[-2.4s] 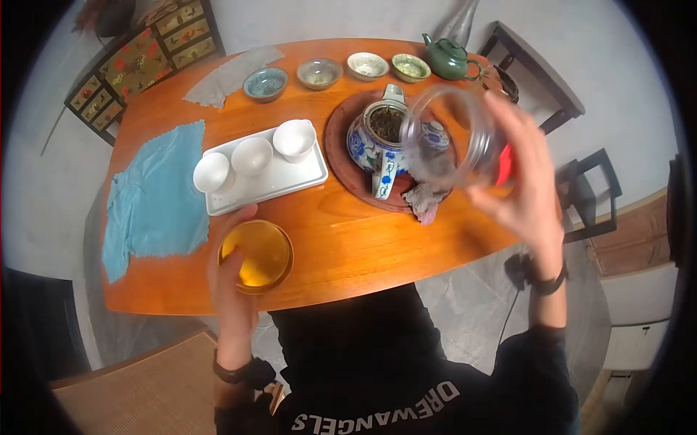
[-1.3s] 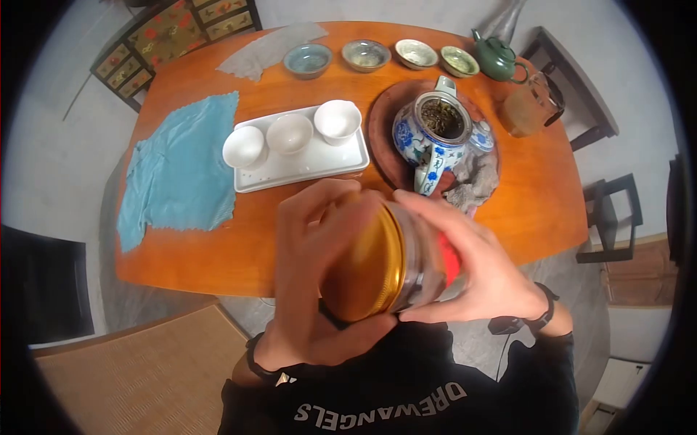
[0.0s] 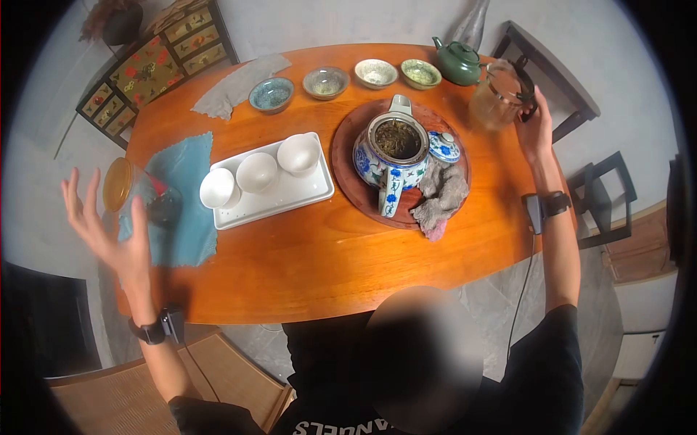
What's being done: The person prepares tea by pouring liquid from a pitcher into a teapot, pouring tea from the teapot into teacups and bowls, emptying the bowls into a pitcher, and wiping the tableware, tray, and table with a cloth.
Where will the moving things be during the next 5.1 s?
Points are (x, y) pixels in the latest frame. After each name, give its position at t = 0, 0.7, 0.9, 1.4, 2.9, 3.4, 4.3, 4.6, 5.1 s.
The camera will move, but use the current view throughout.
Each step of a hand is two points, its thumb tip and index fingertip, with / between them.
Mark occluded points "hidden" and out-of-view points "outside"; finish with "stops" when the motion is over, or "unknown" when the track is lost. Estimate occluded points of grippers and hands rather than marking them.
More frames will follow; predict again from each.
glass pitcher with black handle: (499, 98) (454, 105) (445, 105) (446, 95) (497, 123) stops
blue and white teapot lid: (443, 146) (443, 146) (443, 146) (443, 146) (443, 146) (440, 143) (395, 144) (404, 136) (355, 127)
left hand: (122, 191)/(95, 165) (209, 170)/(212, 158) (216, 179)/(221, 164) (220, 183)/(224, 167) (222, 178)/(228, 169) (220, 183)/(226, 169) (189, 173)/(186, 147) (238, 194)/(235, 155) (346, 221)/(345, 148)
right hand: (536, 87)/(532, 99) (473, 76)/(484, 79) (459, 80)/(475, 78) (454, 76)/(475, 62) (530, 109)/(524, 116) (443, 132)/(442, 129) (379, 208)/(414, 152) (416, 162)/(437, 137) (409, 124)/(406, 108)

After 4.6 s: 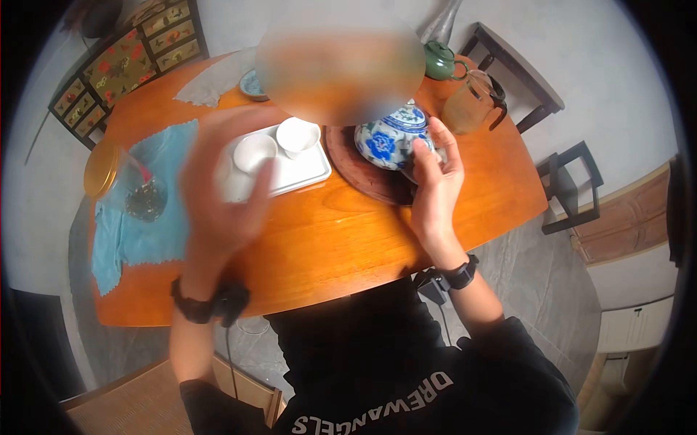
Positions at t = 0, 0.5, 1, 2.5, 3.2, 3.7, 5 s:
blue and white porcelain teapot: (392, 137) (384, 133) (373, 117) (323, 133) (298, 125) (247, 112) (302, 22)
blue and white teapot lid: (404, 116) (364, 104) (330, 97) (246, 151) (221, 145) (172, 155) (264, 26)
left hand: (258, 161)/(266, 116) (355, 194)/(368, 118) (360, 201)/(341, 114) (340, 237)/(262, 166) (315, 242)/(243, 178) (296, 215)/(195, 161) (346, 66)/(295, 18)
right hand: (416, 139)/(430, 119) (413, 104)/(409, 91) (386, 69)/(377, 62) (302, 98)/(295, 86) (296, 72)/(283, 68) (199, 91)/(198, 91) outside

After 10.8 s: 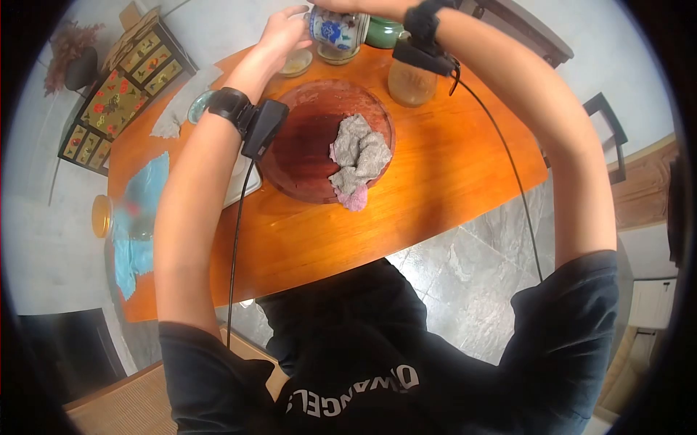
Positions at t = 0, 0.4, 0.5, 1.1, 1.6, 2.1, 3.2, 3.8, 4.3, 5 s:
blue and white porcelain teapot: (337, 27) (325, 38) (312, 75) (305, 122) (297, 125) stops
white teacup: hidden hidden hidden (169, 200) (169, 200) (171, 201) (164, 205) (165, 190) (179, 168) (161, 188)
white teacup: hidden hidden (223, 156) (223, 156) (223, 156) (222, 159) (179, 164) (221, 156) (224, 162) (225, 162)
left hand: (297, 25)/(306, 10) (296, 22)/(314, 7) (289, 48)/(308, 35) (290, 115)/(301, 98) (169, 186)/(155, 140) (184, 219)/(171, 181) (179, 217)/(162, 188) (176, 205)/(160, 172) (173, 184)/(184, 157) (173, 199)/(157, 172)
right hand: outside (328, 10)/(321, 9) (330, 49)/(311, 50) (325, 143)/(318, 157) (255, 197)/(237, 157) (223, 178)/(226, 138) (195, 163)/(166, 169) (222, 175)/(222, 141) (228, 180)/(225, 145) (203, 196)/(196, 157)

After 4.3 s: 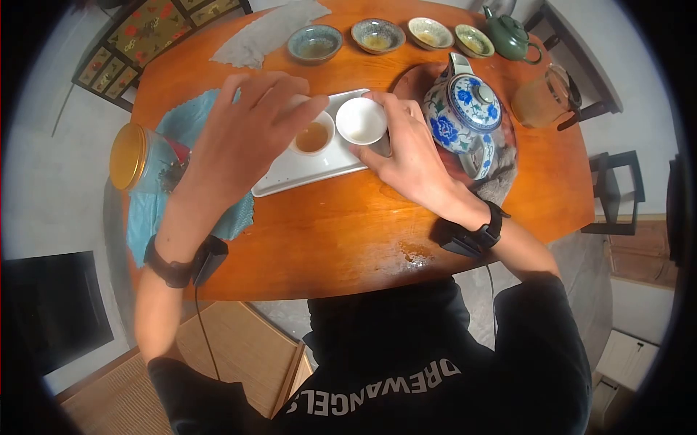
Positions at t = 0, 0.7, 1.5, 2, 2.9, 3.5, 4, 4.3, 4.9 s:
white teacup: (296, 109) (244, 130) (259, 147) (256, 148) (254, 151) stops
white teacup: (313, 133) (313, 133) (568, 50) (594, 84) (327, 112) (306, 131) stops
blue glazed bowl: (315, 45) (315, 45) (315, 45) (315, 45) (315, 45) (315, 45) (323, 37) (318, 40) (348, 13)
green glazed bowl: (474, 41) (474, 41) (474, 41) (474, 41) (474, 41) (474, 41) (467, 35) (462, 35) (448, 5)
left hand: (272, 128)/(316, 95) (262, 150)/(244, 106) (271, 169)/(254, 118) (266, 171)/(251, 120) (266, 173)/(248, 116) (243, 164)/(207, 99) (337, 47)/outside (339, 60)/(323, 17) (358, 33)/outside
right hand: (360, 145)/(370, 100) (314, 157)/(322, 101) (556, 61)/(562, 34) (591, 93)/(598, 64) (338, 141)/(325, 77) (322, 156)/(321, 105) (457, 40)/(473, 12) (455, 47)/(469, 31) (446, 16)/outside

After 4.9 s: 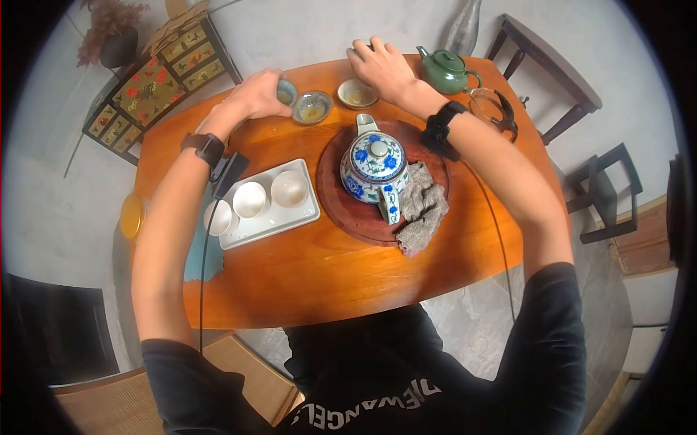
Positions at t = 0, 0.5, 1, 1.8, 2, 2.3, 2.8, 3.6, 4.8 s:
blue glazed bowl: (284, 92) (303, 94) (289, 103) (269, 118) (270, 118) (265, 128) stops
gray glazed bowl: (313, 108) (313, 108) (313, 108) (313, 108) (313, 108) (313, 108) (316, 106) (439, 63) (435, 49)
cream glazed bowl: (357, 94) (357, 94) (357, 94) (353, 93) (351, 91) (369, 59) (517, 78) (524, 84) (526, 86)
green glazed bowl: (367, 63) (383, 72) (389, 86) (407, 88) stops
left hand: (288, 113)/(282, 80) (292, 113)/(306, 75) (297, 98)/(329, 86) (279, 133)/(272, 97) (282, 134)/(274, 94) (307, 123)/(294, 74) (317, 127)/(316, 88) (437, 87)/(440, 47) (422, 65)/(442, 28)
right hand: (369, 73)/(357, 53) (382, 86)/(396, 58) (384, 96)/(399, 73) (353, 111)/(349, 71) (355, 111)/(354, 77) (371, 80)/(379, 46) (522, 96)/(519, 50) (520, 104)/(530, 71) (520, 108)/(534, 66)

